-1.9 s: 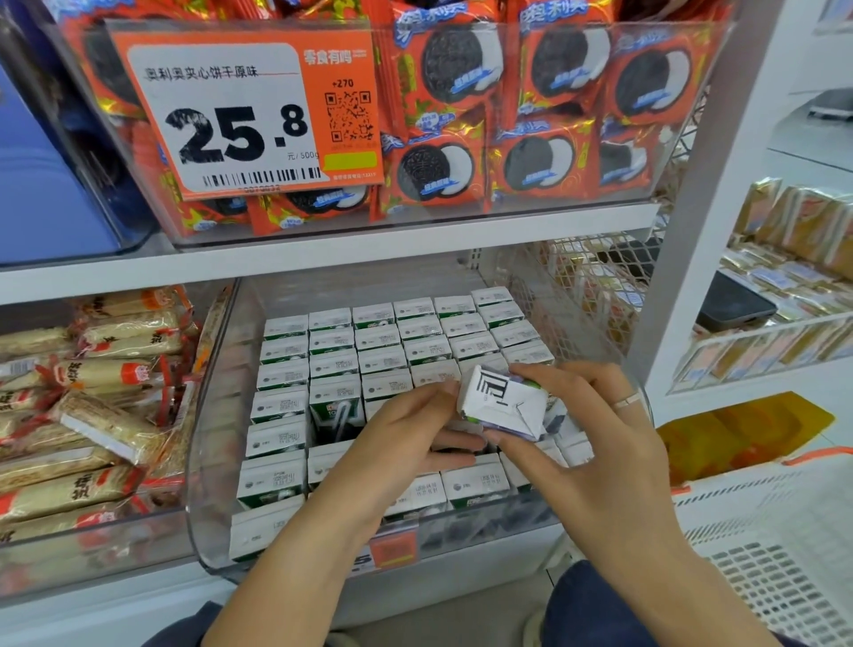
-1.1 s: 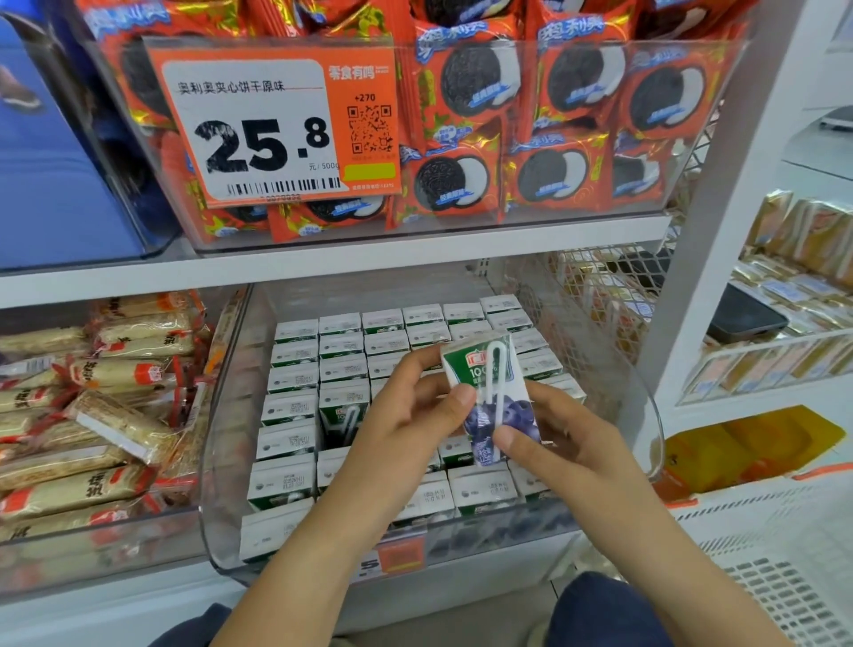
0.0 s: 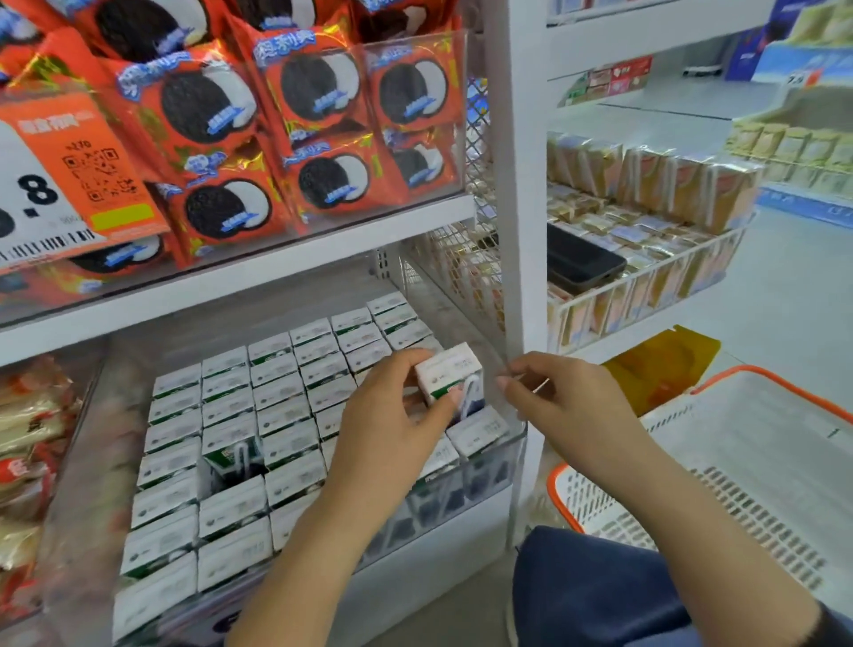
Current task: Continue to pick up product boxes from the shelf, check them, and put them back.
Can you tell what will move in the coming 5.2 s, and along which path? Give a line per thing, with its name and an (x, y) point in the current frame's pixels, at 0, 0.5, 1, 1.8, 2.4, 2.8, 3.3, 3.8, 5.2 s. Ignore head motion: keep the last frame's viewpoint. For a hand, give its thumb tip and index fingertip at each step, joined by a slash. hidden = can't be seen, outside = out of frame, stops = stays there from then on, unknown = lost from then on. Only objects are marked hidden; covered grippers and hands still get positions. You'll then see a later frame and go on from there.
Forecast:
small grape juice carton with straw: (450, 380) (465, 396) hidden hidden hidden hidden hidden hidden hidden
small grape juice carton with straw: (478, 435) (478, 435) (486, 424) (385, 395) (359, 391) (356, 391) (362, 406) (336, 402) (370, 419)
left hand: (460, 390)/(448, 357) (482, 414)/(482, 404) (494, 428)/(460, 412) (314, 371)/(342, 366) (275, 398)/(296, 358) (265, 385)/(293, 355) (314, 421)/(309, 352) (275, 399)/(301, 370) (377, 462)/(346, 396)
right hand: (495, 375)/(494, 377) (495, 371)/(493, 375) (494, 370)/(498, 373) (344, 443)/(359, 351) (336, 435)/(330, 360) (322, 438)/(325, 357) (308, 441)/(334, 359) (342, 416)/(357, 370) (301, 470)/(354, 300)

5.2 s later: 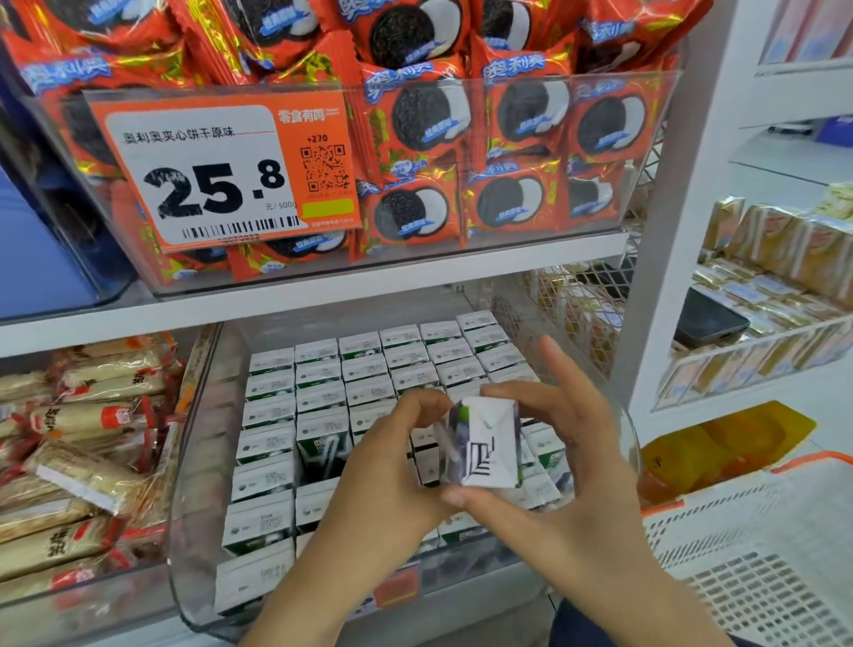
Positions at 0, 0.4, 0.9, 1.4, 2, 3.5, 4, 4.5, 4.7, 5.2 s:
small grape juice carton with straw: (480, 442) (478, 445) (441, 408) (447, 450) (477, 408) (594, 433) (607, 487) hidden hidden hidden
clear plastic bin of juice cartons: (393, 447) (393, 447) (393, 447) (393, 447) (393, 447) (393, 447) (393, 447) (415, 443) stops
left hand: (484, 487)/(464, 414) (505, 487)/(500, 404) (508, 492)/(497, 420) (473, 536)/(454, 445) (452, 447)/(441, 382) (582, 439)/(597, 371) (549, 495)/(553, 463) (300, 646)/(282, 621) (291, 627)/(281, 608) (263, 630)/(279, 609)
right hand: (449, 489)/(536, 327) (448, 496)/(490, 351) (485, 447)/(473, 390) (500, 460)/(477, 396) (516, 443)/(511, 372) (623, 422)/(609, 439) (624, 411)/(620, 380) (528, 546)/(535, 518) (519, 526)/(531, 514) (523, 530)/(528, 511)

